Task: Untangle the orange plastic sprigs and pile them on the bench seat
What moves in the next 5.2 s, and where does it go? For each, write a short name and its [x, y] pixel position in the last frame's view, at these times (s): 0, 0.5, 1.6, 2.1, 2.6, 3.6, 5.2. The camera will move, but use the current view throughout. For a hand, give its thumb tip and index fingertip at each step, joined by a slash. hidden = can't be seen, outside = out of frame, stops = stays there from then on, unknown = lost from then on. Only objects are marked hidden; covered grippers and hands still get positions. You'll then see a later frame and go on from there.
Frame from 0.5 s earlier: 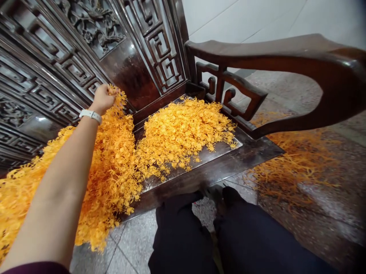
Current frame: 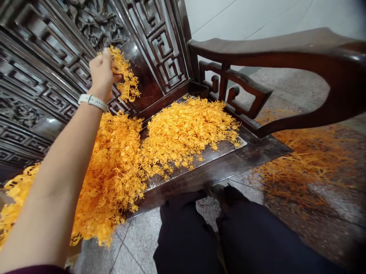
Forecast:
orange plastic sprig: [124, 75] [156, 99] [210, 156] [226, 156] [223, 170] [247, 158] [225, 194]
left hand: [103, 49]/[111, 61] [157, 109]/[150, 111] [185, 160]/[180, 153] [180, 163]/[176, 152] [182, 177]/[177, 165] [223, 175]/[219, 186] unknown

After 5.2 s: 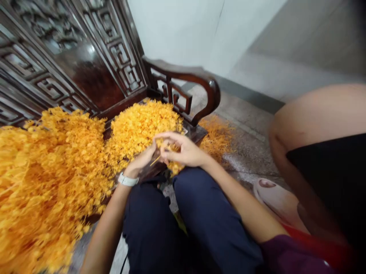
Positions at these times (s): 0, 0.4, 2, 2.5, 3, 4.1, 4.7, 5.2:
orange plastic sprig: [170, 152] [160, 152] [151, 169] [134, 175] [145, 169] [150, 170] [144, 166] [150, 166]
right hand: [161, 157]/[154, 140] [161, 146]/[165, 152] [163, 140]/[170, 155] [180, 133]/[184, 151] [139, 125]/[140, 115] [136, 149]/[142, 157] [151, 121]/[148, 125] [140, 136]/[145, 141]

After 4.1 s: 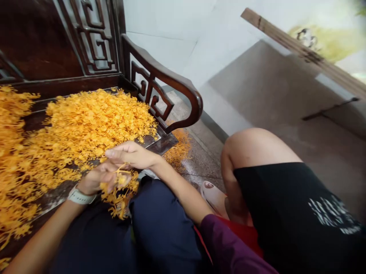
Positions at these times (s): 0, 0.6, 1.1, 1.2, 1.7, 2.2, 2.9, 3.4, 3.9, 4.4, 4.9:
orange plastic sprig: [120, 190] [112, 185] [119, 183] [119, 182] [113, 184] [117, 177] [102, 166] [102, 179] [94, 185] [93, 180] [90, 173]
left hand: [109, 177]/[107, 193] [94, 155]/[96, 171] [113, 150]/[117, 153] [111, 154]/[114, 162] [101, 172]/[101, 181] [100, 154]/[104, 157] [85, 148]/[89, 152] [80, 153]/[80, 168] [58, 153]/[69, 165] [75, 152]/[81, 143] [79, 142]/[84, 140]
right hand: [103, 160]/[108, 169] [129, 120]/[122, 124] [111, 139]/[116, 145] [110, 139]/[118, 148] [109, 140]/[116, 150] [121, 132]/[126, 128] [78, 144]/[94, 149] [83, 145]/[99, 159] [96, 114]/[107, 133] [103, 119]/[108, 112] [72, 147]/[91, 142]

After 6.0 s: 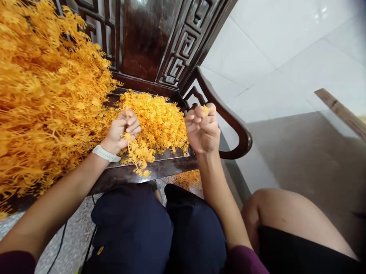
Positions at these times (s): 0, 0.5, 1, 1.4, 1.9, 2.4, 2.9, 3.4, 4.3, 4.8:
orange plastic sprig: [139, 152] [139, 156] [142, 159] [144, 156] [142, 160] [141, 158] [137, 154] [139, 155] [134, 157] [133, 160]
left hand: [137, 115]/[131, 118] [144, 115]/[146, 120] [143, 116]/[146, 124] [143, 117]/[142, 123] [145, 118]/[146, 129] [139, 116]/[141, 127] [144, 124]/[142, 133] [146, 124]/[142, 135] [148, 121]/[142, 132] [146, 121]/[136, 131]
right hand: [189, 116]/[195, 118] [162, 130]/[165, 129] [143, 142]/[145, 140] [156, 129]/[161, 131] [153, 132]/[152, 128] [149, 139]/[150, 135] [148, 143]/[146, 144] [150, 142]/[150, 142] [145, 141]/[149, 141] [145, 139]/[151, 143]

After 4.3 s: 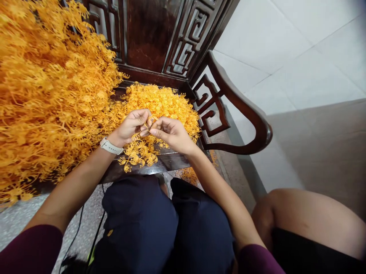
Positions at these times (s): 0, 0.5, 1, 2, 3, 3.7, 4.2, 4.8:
orange plastic sprig: [139, 149] [138, 152] [138, 151] [150, 144] [154, 146] [153, 136] [153, 139] [145, 163]
left hand: [153, 113]/[147, 124] [151, 112]/[141, 123] [141, 104]/[137, 116] [154, 124]/[152, 105] [154, 131]/[147, 121] [148, 112]/[140, 108] [154, 117]/[152, 112] [155, 142]/[148, 133]
right hand: [150, 133]/[154, 133] [149, 131]/[156, 135] [153, 124]/[158, 127] [152, 128]/[158, 129] [158, 131]/[160, 130] [180, 112]/[182, 106] [167, 120]/[170, 122] [157, 130]/[162, 129]

